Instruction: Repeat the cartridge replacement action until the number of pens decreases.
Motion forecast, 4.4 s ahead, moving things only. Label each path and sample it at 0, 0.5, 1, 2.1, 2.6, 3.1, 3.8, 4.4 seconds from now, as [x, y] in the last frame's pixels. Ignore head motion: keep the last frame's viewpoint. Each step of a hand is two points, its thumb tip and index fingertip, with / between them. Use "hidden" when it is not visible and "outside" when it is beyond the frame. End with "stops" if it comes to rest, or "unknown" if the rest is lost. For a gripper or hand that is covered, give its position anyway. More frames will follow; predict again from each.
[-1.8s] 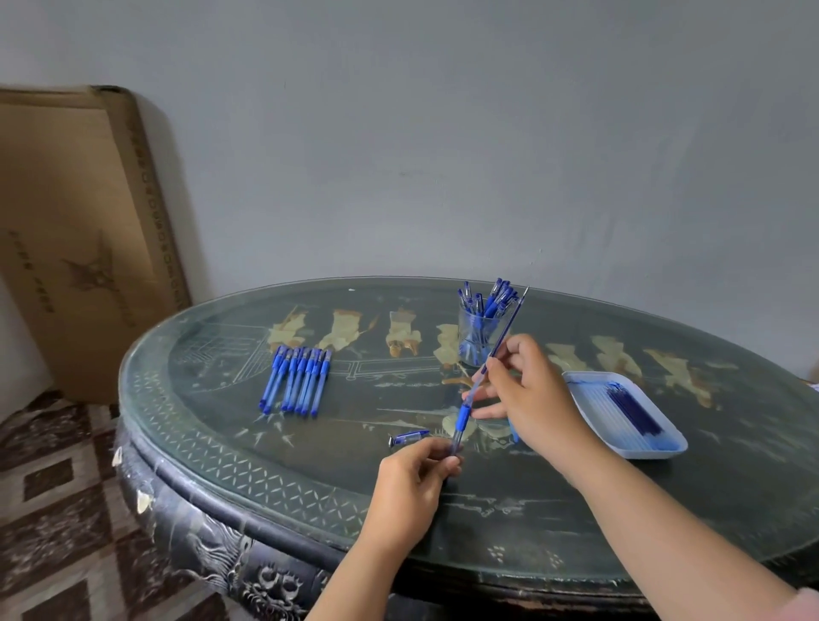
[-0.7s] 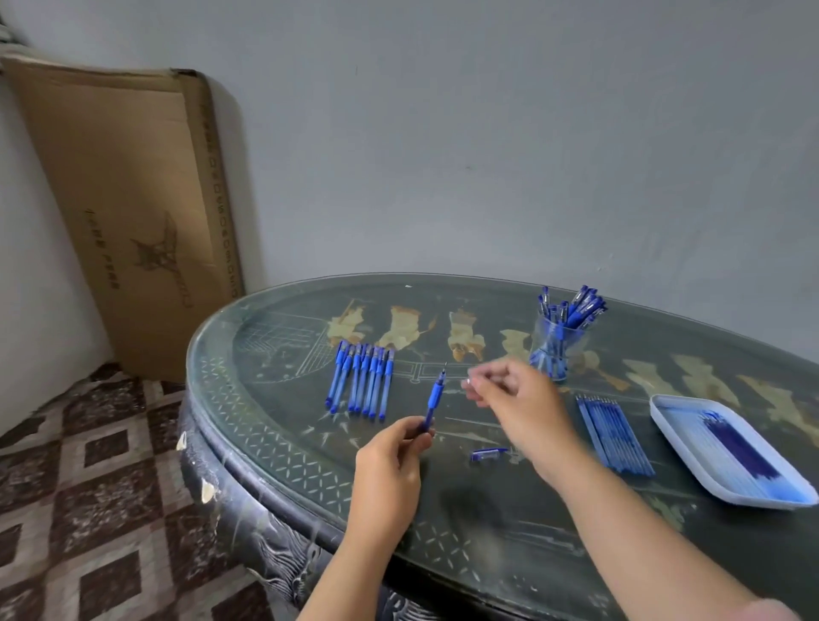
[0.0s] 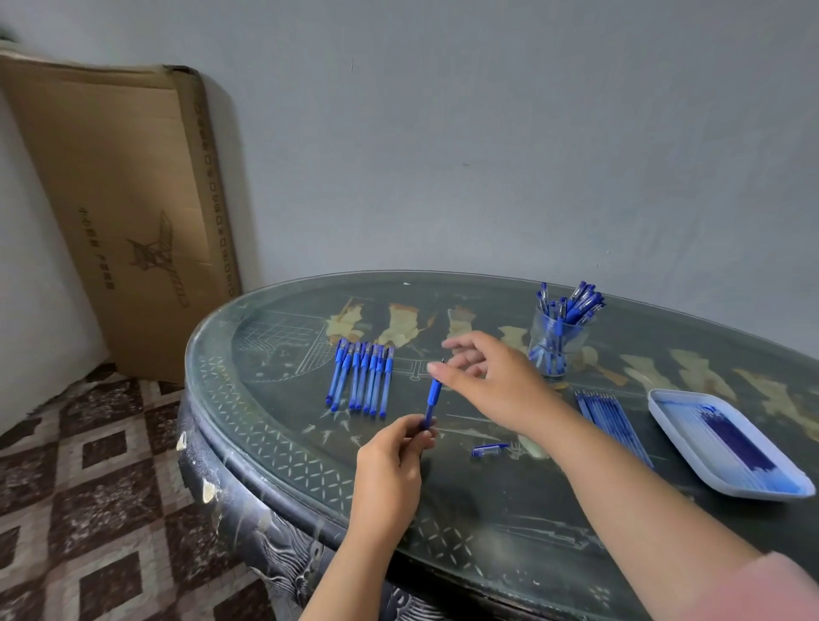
blue grip pen barrel: [431, 406] [431, 409] [429, 411] [422, 404] [437, 407] [433, 407] [440, 404] [605, 283]
small metal pen tip: [442, 366] [443, 366] [441, 368] [427, 359] hidden hidden hidden hidden
clear and blue pen cap: [490, 449] [490, 449] [490, 449] [479, 421] [453, 349] [446, 360] [455, 367] [644, 257]
left hand: [419, 438]/[432, 427] [420, 440]/[434, 429] [419, 442]/[438, 433] [415, 437]/[430, 427] [424, 442]/[436, 432] [421, 442]/[433, 433] [426, 446]/[442, 435] [342, 376]/[347, 366]
right hand: [429, 368]/[437, 352] [428, 368]/[444, 367] [434, 374]/[427, 373] [476, 434]/[476, 425] [435, 362]/[445, 354] [434, 373]/[440, 370] [437, 384]/[452, 391] [630, 265]/[639, 253]

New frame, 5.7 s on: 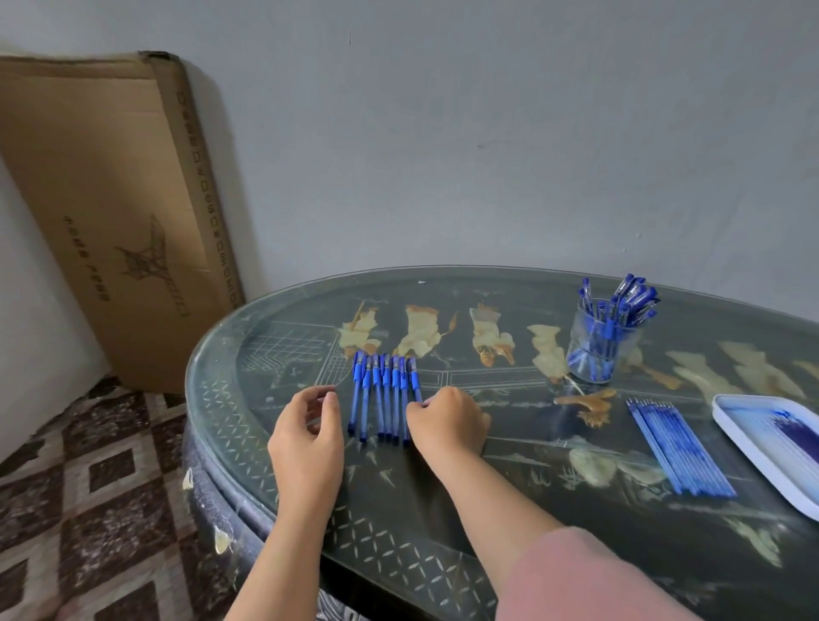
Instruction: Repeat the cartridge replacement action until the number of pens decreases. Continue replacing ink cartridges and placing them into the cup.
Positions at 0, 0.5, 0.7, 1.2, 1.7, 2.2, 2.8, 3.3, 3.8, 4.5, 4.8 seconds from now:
blue grip pen barrel: [418, 396] [556, 438] [621, 503] [648, 530] [649, 529] [676, 516] [656, 522] [658, 525] [665, 531] [656, 520] [645, 516]
clear and blue pen cap: [413, 365] [503, 410] [547, 485] [566, 512] [563, 505] [561, 499] [554, 501] stops
small metal pen tip: hidden hidden hidden hidden hidden [602, 497] [588, 506] [589, 508] [575, 505] [553, 501] [546, 504]
left hand: [327, 396]/[334, 392] [440, 437]/[440, 398] [564, 503]/[576, 476] [584, 522]/[601, 518] [584, 509]/[585, 519] [554, 490]/[565, 504] [596, 539]/[601, 501] [623, 534]/[598, 500] [613, 515]/[582, 522] [555, 488]/[552, 508] [539, 499]/[535, 502]
right hand: [422, 400]/[424, 419] [575, 459]/[572, 462] [636, 508]/[635, 511] [630, 525]/[615, 518] [640, 524]/[615, 513] [655, 515]/[621, 498] [631, 516]/[616, 505] [630, 523]/[619, 509] [633, 522]/[617, 510] [632, 520]/[625, 502] [633, 524]/[613, 492]

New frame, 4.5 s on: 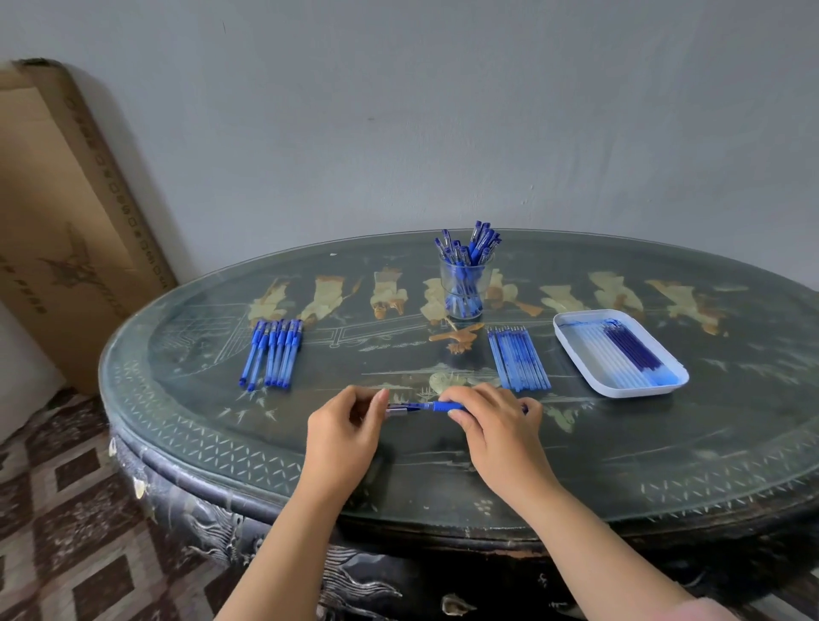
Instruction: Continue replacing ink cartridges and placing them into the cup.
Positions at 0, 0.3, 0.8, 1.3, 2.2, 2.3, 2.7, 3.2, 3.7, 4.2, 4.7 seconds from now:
blue grip pen barrel: [456, 407] [447, 406] [447, 405] [446, 406] [410, 405] [409, 416] [375, 414] [333, 350] stops
small metal pen tip: [383, 407] [381, 411] [379, 418] [382, 421] hidden hidden hidden [380, 424] stops
pale blue ink cartridge: hidden hidden hidden hidden [409, 336] [415, 344] [510, 274] [491, 358] stops
left hand: [384, 397]/[384, 413] [374, 408]/[369, 410] [383, 428]/[386, 416] [388, 430]/[385, 414] [413, 428]/[406, 417] [408, 434]/[404, 423] [373, 438]/[368, 428] [335, 360]/[339, 351] [335, 361]/[341, 351] stops
right hand: [456, 415]/[445, 401] [459, 419]/[435, 395] [461, 417]/[435, 392] [460, 415]/[434, 390] [409, 374]/[406, 354] [412, 358]/[403, 353] [549, 241]/[534, 231] [480, 336]/[489, 334] [482, 346]/[492, 342] [641, 360]/[641, 361] [641, 361]/[648, 354]

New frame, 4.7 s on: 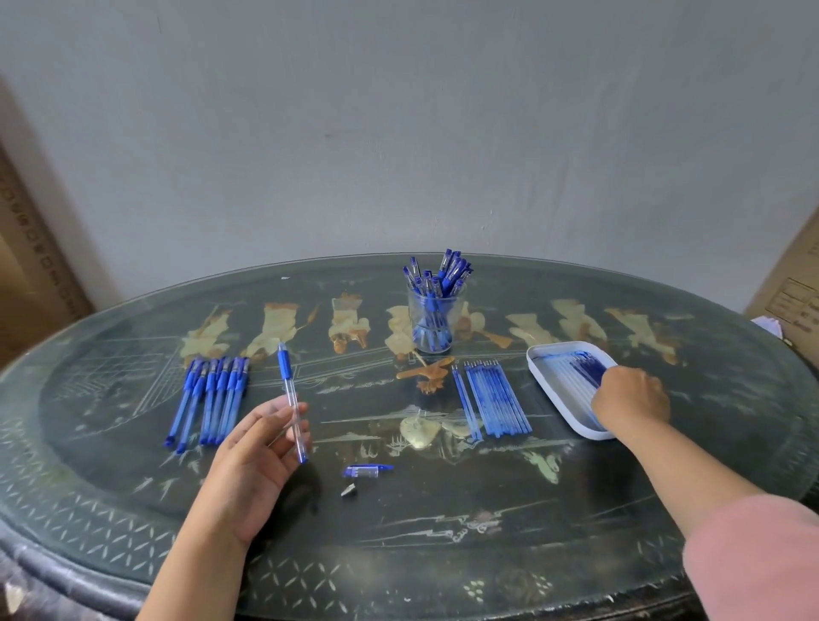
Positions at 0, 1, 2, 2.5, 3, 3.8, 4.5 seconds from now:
blue grip pen barrel: [293, 403] [289, 439] [279, 431] [279, 432] [278, 433] [284, 444] [281, 440]
small metal pen tip: [348, 489] [348, 489] [348, 489] [326, 489] [324, 420] [293, 378] [282, 380]
dark blue ink cartridge: [591, 373] [333, 301] hidden hidden hidden hidden hidden
left hand: [294, 420]/[306, 406] [289, 466]/[296, 446] [277, 463]/[290, 438] [276, 460]/[290, 438] [283, 460]/[289, 443] [281, 472]/[295, 446] [278, 470]/[287, 447]
right hand: [615, 396]/[620, 388] [325, 318]/[312, 314] [340, 483]/[327, 468] [318, 488]/[314, 479] [322, 434]/[333, 426] [263, 380]/[295, 376] [268, 370]/[277, 355]

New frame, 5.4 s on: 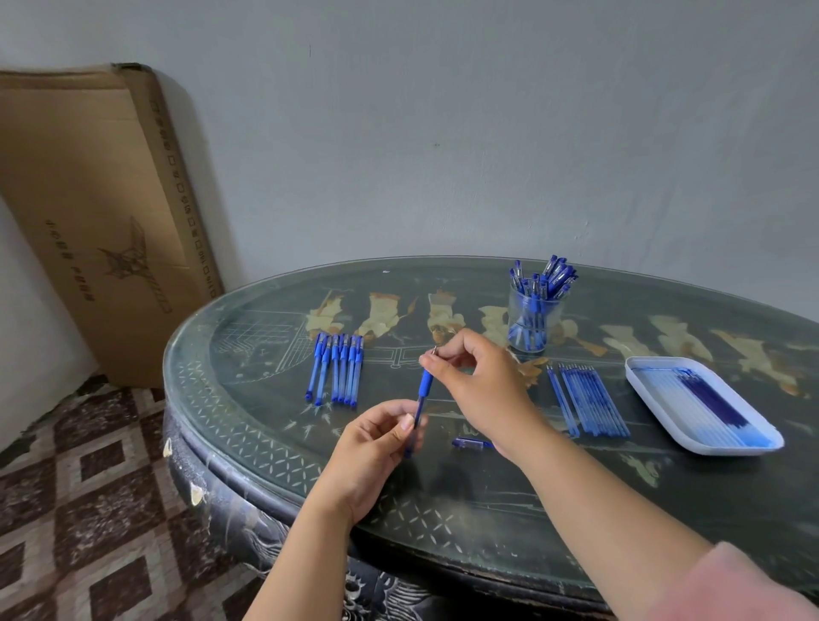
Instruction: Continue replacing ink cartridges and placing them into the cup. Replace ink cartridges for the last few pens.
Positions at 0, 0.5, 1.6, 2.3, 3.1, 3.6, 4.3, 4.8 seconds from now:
blue grip pen barrel: [420, 406] [410, 398] [438, 373] [544, 283] hidden hidden hidden hidden
clear and blue pen cap: [471, 443] [467, 401] [470, 325] [554, 262] hidden hidden hidden hidden
small metal pen tip: [434, 355] [420, 345] hidden hidden hidden hidden hidden hidden
blue grip pen barrel: [356, 371] [356, 371] [356, 371] [356, 371] [357, 367] [363, 362] [507, 456] [522, 467]
clear and blue pen cap: hidden hidden hidden [355, 339] [353, 339] [355, 335] [458, 447] [470, 441]
left hand: [413, 425]/[426, 415] [408, 419]/[421, 405] [405, 408]/[419, 392] [278, 359]/[278, 354] [269, 364]/[276, 359] [271, 365]/[279, 361] [467, 459]/[475, 443] [474, 451]/[479, 479]
right hand: [423, 356]/[430, 365] [462, 411]/[466, 399] [463, 337]/[468, 320] [554, 271]/[556, 267] [367, 372]/[370, 395] [367, 365]/[379, 375] [520, 465]/[519, 460] [523, 465]/[511, 462]

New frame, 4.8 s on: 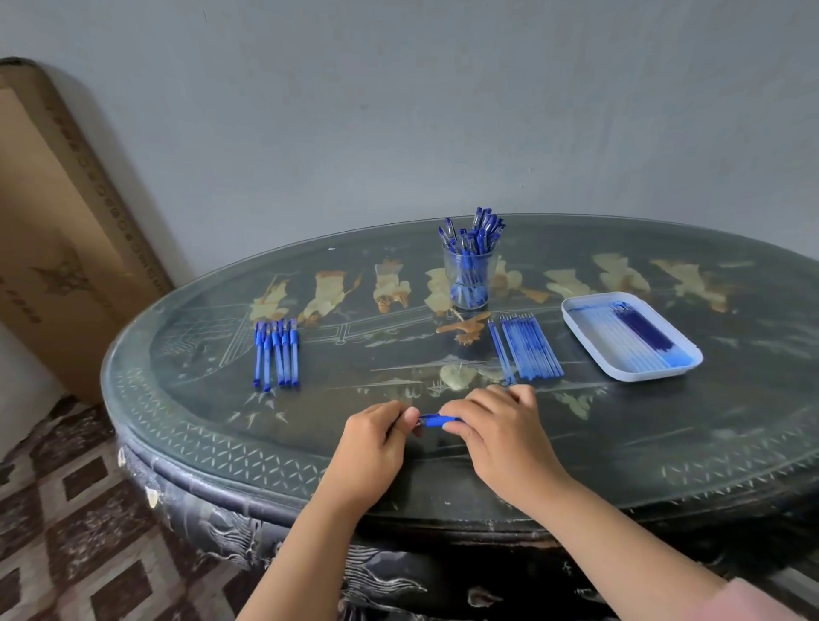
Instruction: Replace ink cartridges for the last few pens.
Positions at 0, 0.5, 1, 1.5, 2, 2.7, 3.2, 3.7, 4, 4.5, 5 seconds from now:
blue grip pen barrel: [450, 421] [474, 395] [466, 406] [454, 413] [451, 412] [451, 412] [452, 411] [444, 400] [445, 400] [456, 390] [460, 397]
clear and blue pen cap: [397, 405] [410, 397] [413, 415] [413, 415] [413, 415] [413, 415] [413, 415] [413, 415] [413, 415] [413, 415] hidden
small metal pen tip: hidden [435, 389] [431, 406] [421, 415] hidden hidden hidden [374, 420] [382, 418] hidden hidden
left hand: [408, 414]/[414, 439] [400, 406]/[402, 413] [428, 427]/[426, 395] [409, 416]/[416, 416] [425, 417]/[421, 408] [424, 416]/[424, 405] [397, 403]/[397, 436] [366, 430]/[380, 423] [383, 428]/[381, 417] [389, 415]/[377, 393] [461, 440]/[457, 431]
right hand: [452, 419]/[444, 418] [467, 400]/[461, 392] [464, 411]/[453, 407] [454, 415]/[447, 411] [452, 413]/[448, 408] [452, 414]/[446, 407] [455, 412]/[443, 402] [482, 419]/[437, 386] [482, 420]/[436, 383] [478, 403]/[451, 369] [452, 370]/[450, 353]

